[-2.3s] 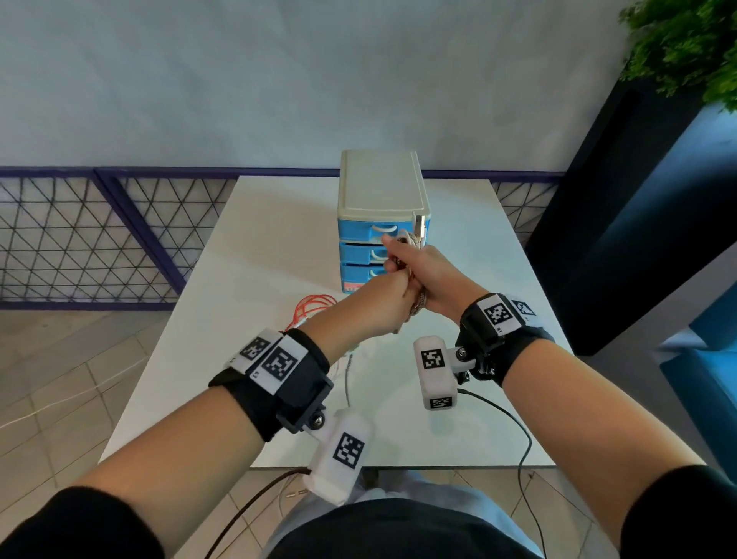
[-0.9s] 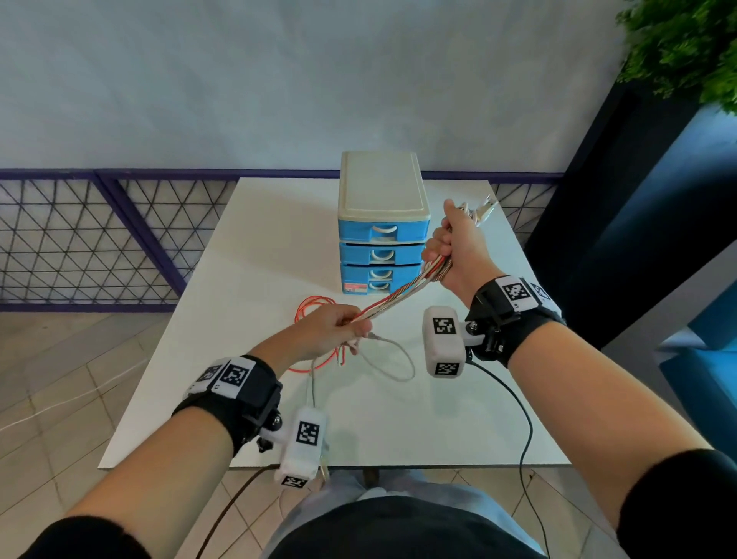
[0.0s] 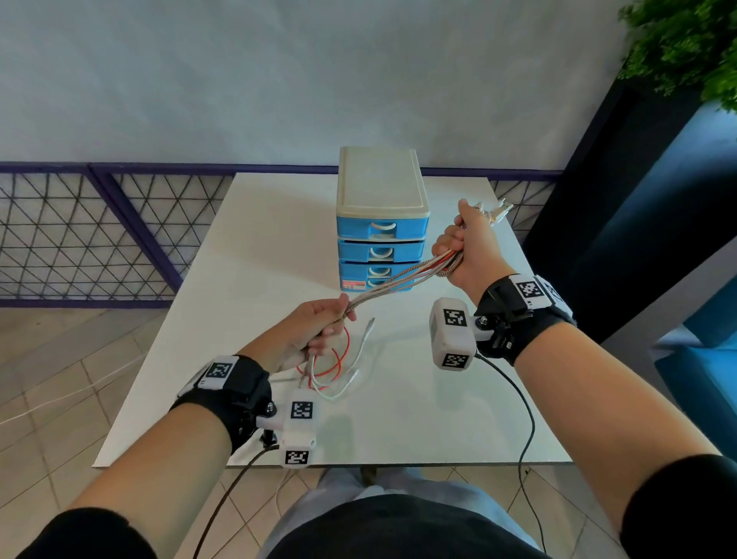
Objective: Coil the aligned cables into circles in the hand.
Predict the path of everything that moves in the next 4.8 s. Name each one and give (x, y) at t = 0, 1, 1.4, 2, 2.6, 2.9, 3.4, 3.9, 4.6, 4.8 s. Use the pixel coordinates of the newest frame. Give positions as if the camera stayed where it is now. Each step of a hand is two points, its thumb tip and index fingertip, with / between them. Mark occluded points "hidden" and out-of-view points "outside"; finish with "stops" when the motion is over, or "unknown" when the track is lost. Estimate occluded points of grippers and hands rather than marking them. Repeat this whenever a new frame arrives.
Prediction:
bundle of red and white cables: (424, 271) (416, 290) (421, 282) (414, 288) (413, 292) (426, 273) (421, 272) (410, 288) (417, 269) (430, 270)
left hand: (345, 291)/(351, 320) (338, 325)/(357, 311) (387, 286)/(370, 338) (380, 268)/(378, 270) (385, 269)/(367, 248) (364, 272)/(365, 295) (374, 266)/(378, 287) (412, 273)/(407, 263) (414, 311)/(399, 332) (388, 320)/(380, 335)
right hand: (459, 204)/(461, 224) (417, 214)/(429, 237) (430, 199)/(435, 222) (390, 252)/(380, 269) (374, 266)/(374, 277) (400, 247)/(400, 259) (404, 238)/(407, 265) (375, 247)/(387, 265) (413, 212)/(415, 237) (426, 211)/(434, 232)

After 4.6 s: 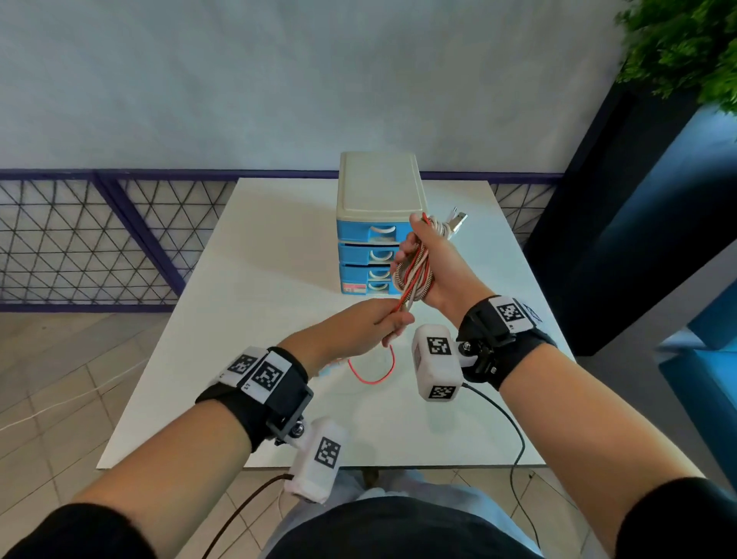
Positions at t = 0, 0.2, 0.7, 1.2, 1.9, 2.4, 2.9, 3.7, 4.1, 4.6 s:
bundle of red and white cables: (416, 271) (429, 273) (426, 265) (436, 266) (399, 302) (409, 292) (412, 287) (412, 280) (418, 256) (432, 262)
left hand: (412, 313)/(398, 333) (387, 322)/(379, 336) (373, 314)/(372, 328) (367, 300)/(368, 319) (388, 308)/(371, 259) (361, 224)/(368, 243) (349, 259)/(366, 279) (403, 266)/(415, 255) (374, 260)/(384, 287) (376, 295)/(377, 299)
right hand: (411, 215)/(413, 240) (425, 214)/(432, 235) (427, 207)/(437, 226) (414, 223)/(424, 233) (363, 280)/(356, 292) (374, 266)/(374, 279) (394, 252)/(391, 264) (385, 240)/(379, 246) (406, 221)/(411, 232) (405, 241)/(399, 240)

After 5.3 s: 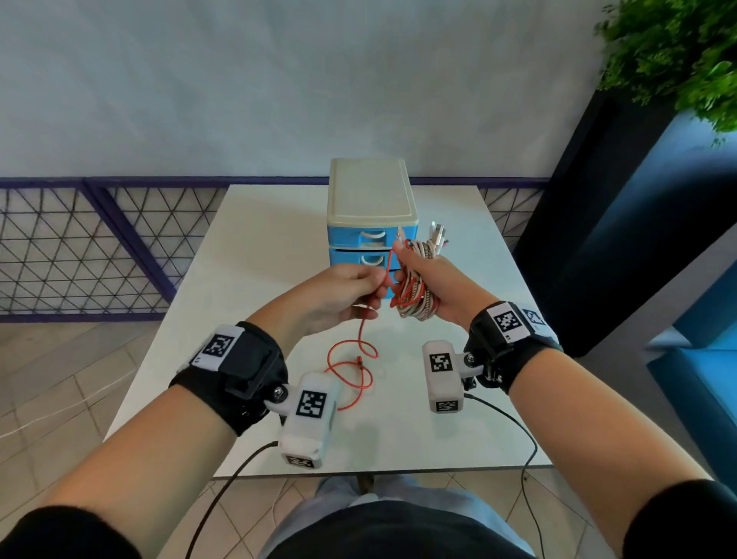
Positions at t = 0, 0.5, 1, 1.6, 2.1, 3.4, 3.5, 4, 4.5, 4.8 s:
bundle of red and white cables: (413, 284) (418, 265) (425, 274) (431, 280) (407, 284) (435, 278) (427, 281) (413, 279) (445, 257) (409, 281)
left hand: (384, 273)/(392, 286) (393, 282)/(383, 305) (376, 272)/(371, 285) (350, 266)/(357, 276) (411, 276)/(408, 290) (345, 262)/(348, 278) (361, 265)/(365, 276) (406, 280)/(401, 295) (365, 305)/(356, 329) (373, 267)/(368, 281)
right hand: (392, 245)/(392, 265) (400, 249)/(402, 243) (398, 258)/(392, 255) (411, 270)/(415, 272) (378, 251)/(371, 263) (416, 254)/(418, 266) (407, 255)/(412, 268) (384, 256)/(382, 258) (436, 225)/(426, 236) (387, 257)/(383, 267)

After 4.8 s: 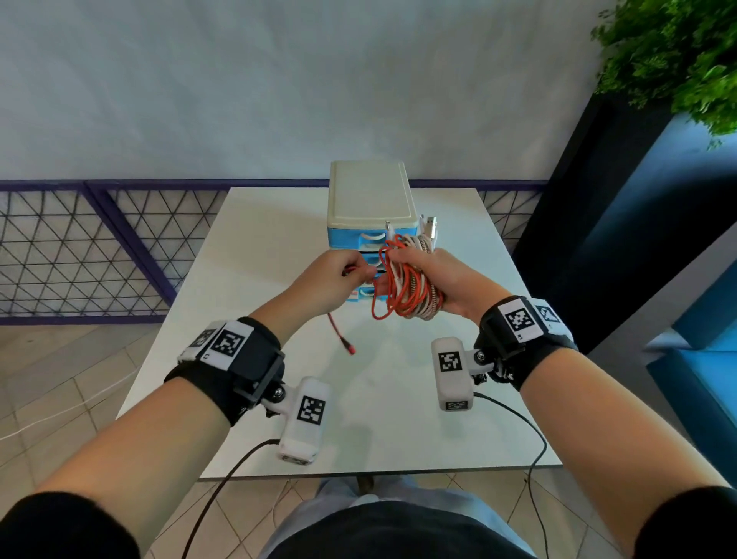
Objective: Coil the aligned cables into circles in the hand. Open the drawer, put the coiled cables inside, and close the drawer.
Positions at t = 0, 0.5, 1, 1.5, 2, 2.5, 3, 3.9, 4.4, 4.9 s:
bundle of red and white cables: (409, 281) (428, 279) (406, 285) (408, 288) (396, 322) (372, 293) (378, 273) (372, 252) (384, 240) (363, 247)
blue plastic drawer with white handle: (372, 240) (372, 240) (372, 240) (372, 240) (372, 240) (372, 240) (377, 235) (361, 253) (375, 267) (361, 273)
left hand: (373, 268)/(368, 282) (346, 259)/(346, 277) (398, 271)/(397, 281) (358, 288)/(365, 251) (370, 283)/(379, 278) (366, 297)/(368, 289) (375, 245)/(372, 241) (343, 236)/(352, 223) (358, 278)/(355, 223) (362, 237)/(355, 223)
right hand: (386, 257)/(383, 268) (408, 255)/(410, 265) (390, 241)/(371, 264) (384, 285)/(385, 283) (359, 316)/(356, 325) (390, 310)/(385, 272) (397, 271)/(393, 263) (389, 267)/(382, 259) (412, 252)/(416, 247) (387, 258)/(394, 257)

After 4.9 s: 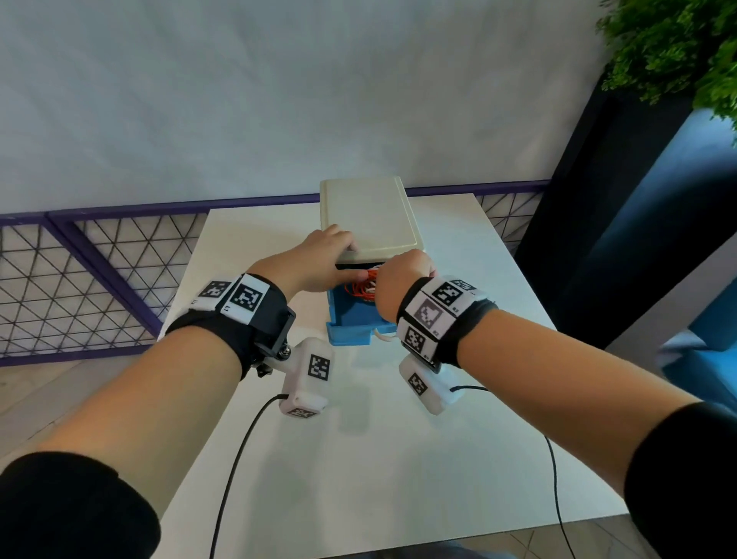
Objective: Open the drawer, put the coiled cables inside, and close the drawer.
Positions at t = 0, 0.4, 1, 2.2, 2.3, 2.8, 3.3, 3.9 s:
bundle of red and white cables: (365, 284) (363, 274) (360, 280) (359, 301) (359, 292) (363, 293) (373, 274) hidden
blue plastic drawer with white handle: (366, 319) (366, 319) (366, 319) (366, 319) (366, 319) (382, 329) (376, 294) (371, 274)
left hand: (365, 274)/(354, 256) (361, 277)/(354, 251) (359, 264)/(354, 252) (351, 265)/(352, 255) (359, 271)/(352, 255) (364, 343)/(356, 248) (356, 295)/(351, 255) (348, 263)/(354, 256)
right hand: (394, 295)/(401, 293) (342, 290)/(389, 278) (343, 296)/(396, 269) (364, 303)/(372, 264) (365, 299)/(371, 269) (364, 288)/(373, 269) (386, 259)/(379, 253) (387, 253)/(376, 254)

